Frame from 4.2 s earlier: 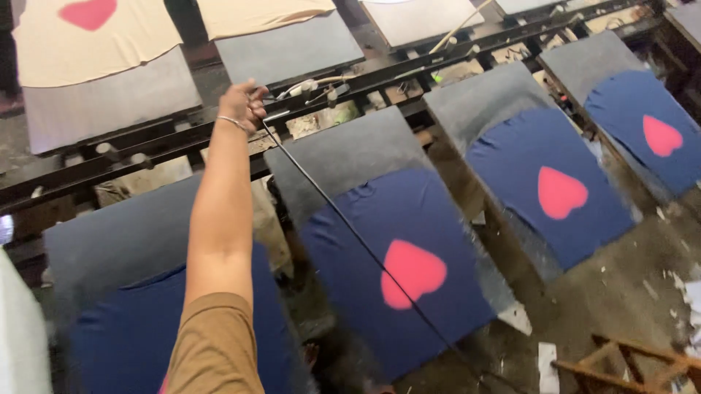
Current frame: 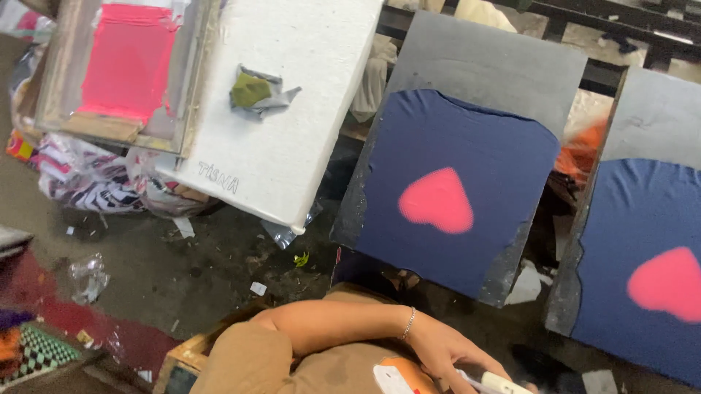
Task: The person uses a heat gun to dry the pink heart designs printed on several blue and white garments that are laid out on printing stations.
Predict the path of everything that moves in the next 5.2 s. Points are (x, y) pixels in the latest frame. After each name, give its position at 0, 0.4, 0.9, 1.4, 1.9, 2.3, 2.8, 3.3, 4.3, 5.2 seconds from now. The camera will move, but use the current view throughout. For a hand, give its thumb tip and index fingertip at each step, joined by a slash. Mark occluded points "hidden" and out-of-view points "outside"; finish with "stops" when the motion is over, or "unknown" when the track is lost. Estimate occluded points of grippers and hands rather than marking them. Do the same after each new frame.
black heat gun: hidden hidden (523, 285) (471, 153) (499, 161) (522, 175) (480, 169) (464, 161) (453, 172) (508, 195)
beige extension cord with white socket: (504, 385) outside outside outside outside outside (550, 375) (535, 386) stops
left hand: outside (404, 390)/outside unknown

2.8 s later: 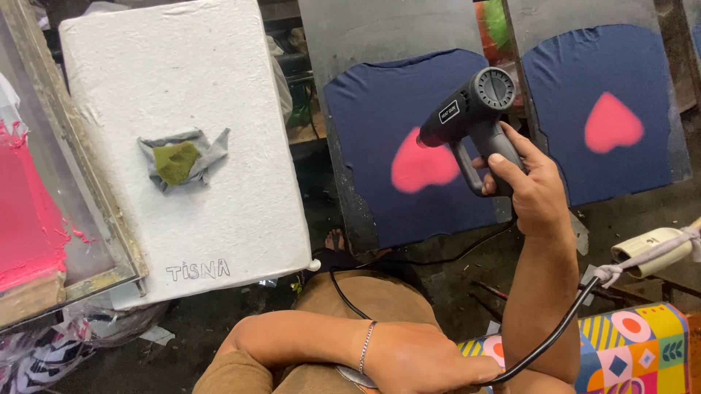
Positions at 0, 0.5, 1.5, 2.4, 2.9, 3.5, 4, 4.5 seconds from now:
black heat gun: (474, 117) (458, 117) (454, 131) (505, 127) (434, 138) (488, 136) (494, 142) (431, 154)
beige extension cord with white socket: (653, 253) (650, 268) (646, 271) (646, 268) (644, 269) (649, 278) (652, 274) (649, 283)
left hand: outside/(481, 381) outside/(474, 379) outside/(491, 385) outside/(483, 384) outside/(489, 388) outside/(484, 390) outside outside
right hand: (494, 157)/(498, 120) (480, 159)/(483, 122) (478, 175)/(480, 135) (516, 169)/(522, 133) (458, 182)/(461, 143) (504, 175)/(508, 139) (510, 182)/(515, 146) (462, 198)/(459, 157)

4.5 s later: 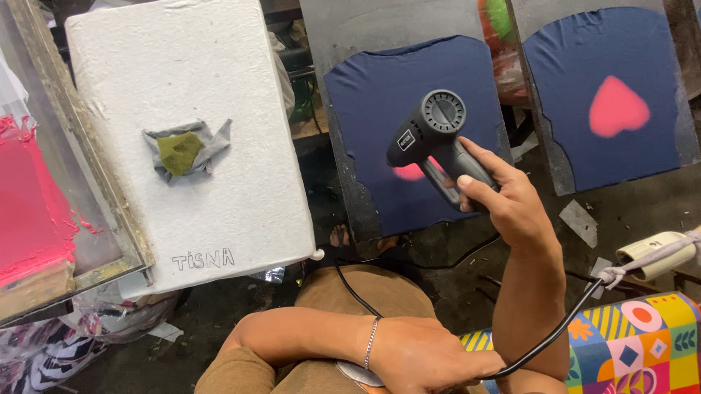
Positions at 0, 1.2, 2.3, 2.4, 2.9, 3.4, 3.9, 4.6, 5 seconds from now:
black heat gun: (432, 136) (434, 142) (478, 157) (456, 159) (442, 145) (521, 126) (435, 118) (505, 99) (441, 89)
beige extension cord with white socket: (655, 256) (661, 264) (670, 265) (670, 268) (663, 254) (667, 262) (659, 245) (660, 242) (656, 229)
left hand: outside/(490, 376) outside/(490, 384) outside/(490, 386) outside/(490, 387) outside/(505, 378) outside/(499, 379) (458, 393)/(502, 371) (457, 384)/(514, 366) (455, 379)/(507, 359)
right hand: (464, 179)/(461, 138) (462, 185)/(460, 145) (502, 202)/(505, 163) (482, 206)/(482, 165) (471, 189)/(469, 149) (531, 169)/(539, 132) (467, 161)/(463, 121) (519, 137)/(527, 103) (467, 126)/(469, 92)

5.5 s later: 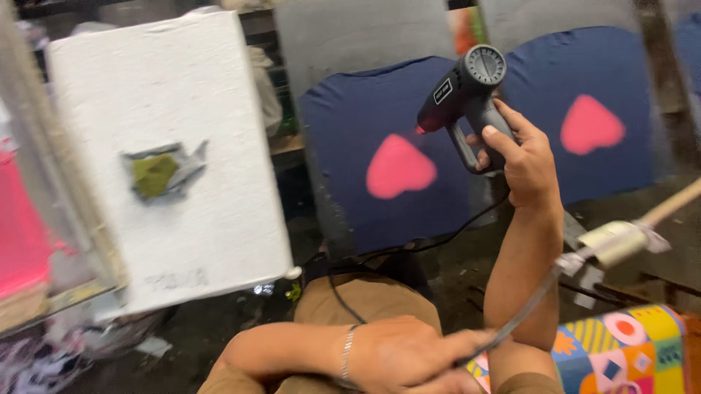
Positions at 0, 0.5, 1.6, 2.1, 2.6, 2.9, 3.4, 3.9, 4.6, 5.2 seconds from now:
black heat gun: (468, 96) (658, 48) (693, 64) (650, 78) (693, 73) (700, 76) (663, 83) outside (674, 93) outside
beige extension cord with white socket: (613, 242) hidden (660, 261) (613, 244) (663, 272) (673, 274) (661, 277) (675, 278) (684, 286) (689, 292)
right hand: (489, 128)/(492, 97) (681, 72)/(672, 47) outside (680, 104)/(669, 77) outside outside (695, 112)/(676, 82) outside outside/(687, 92) outside

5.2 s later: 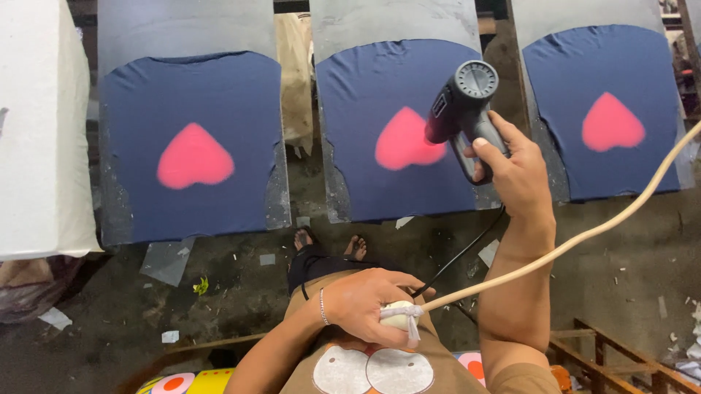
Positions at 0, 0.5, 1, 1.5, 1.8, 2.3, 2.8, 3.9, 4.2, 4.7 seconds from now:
black heat gun: (466, 109) (438, 119) (420, 130) (487, 129) (464, 123) (426, 123) (580, 122) outside outside (678, 67)
beige extension cord with white socket: (399, 316) (385, 320) (378, 327) (394, 323) (387, 319) (401, 304) (674, 323) (504, 335) (533, 326) (523, 320)
left hand: (407, 341)/(403, 329) (394, 349)/(400, 333) (385, 354)/(385, 338) (396, 348)/(393, 334) (390, 343)/(388, 329) (411, 319)/(420, 306) (671, 324)/(687, 310) (451, 324)/(456, 310) (484, 316)/(491, 301) (485, 309)/(484, 297)
right hand: (479, 143)/(482, 110) (456, 152)/(461, 121) (443, 164)/(446, 131) (495, 161)/(507, 133) (476, 157)/(486, 126) (442, 156)/(445, 126) (609, 159)/(592, 121) outside outside outside/(695, 66)

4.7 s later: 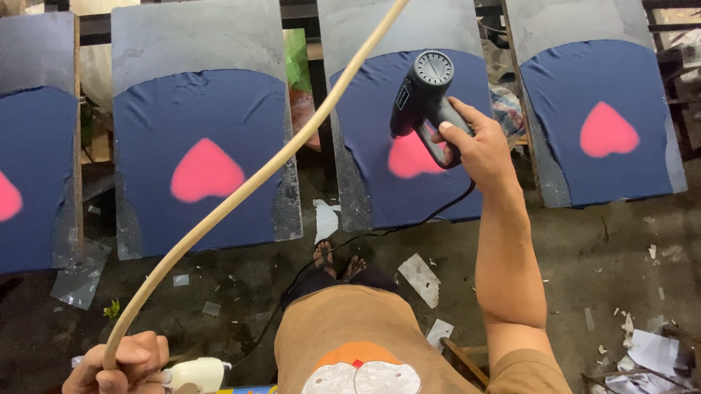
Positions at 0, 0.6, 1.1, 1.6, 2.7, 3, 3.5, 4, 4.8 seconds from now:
black heat gun: (425, 100) (480, 103) (438, 111) (446, 115) (421, 131) (459, 133) (488, 140) (423, 149) (504, 154)
beige extension cord with white socket: (197, 374) (196, 365) (196, 362) (200, 355) (206, 346) (214, 343) (215, 337) (209, 336) (209, 329)
left hand: (115, 370)/(145, 352) (123, 354)/(156, 334) (129, 352)/(159, 328) (143, 335)/(172, 314) (156, 324)/(183, 301) (168, 319)/(194, 299) (172, 312)/(197, 290) (170, 314)/(198, 292) (177, 303)/(203, 284)
right hand: (446, 125)/(448, 98) (490, 130)/(498, 102) (455, 141)/(458, 109) (462, 146)/(467, 115) (445, 165)/(444, 133) (475, 165)/(481, 135) (499, 171)/(506, 141) (446, 184)/(447, 148) (514, 186)/(523, 158)

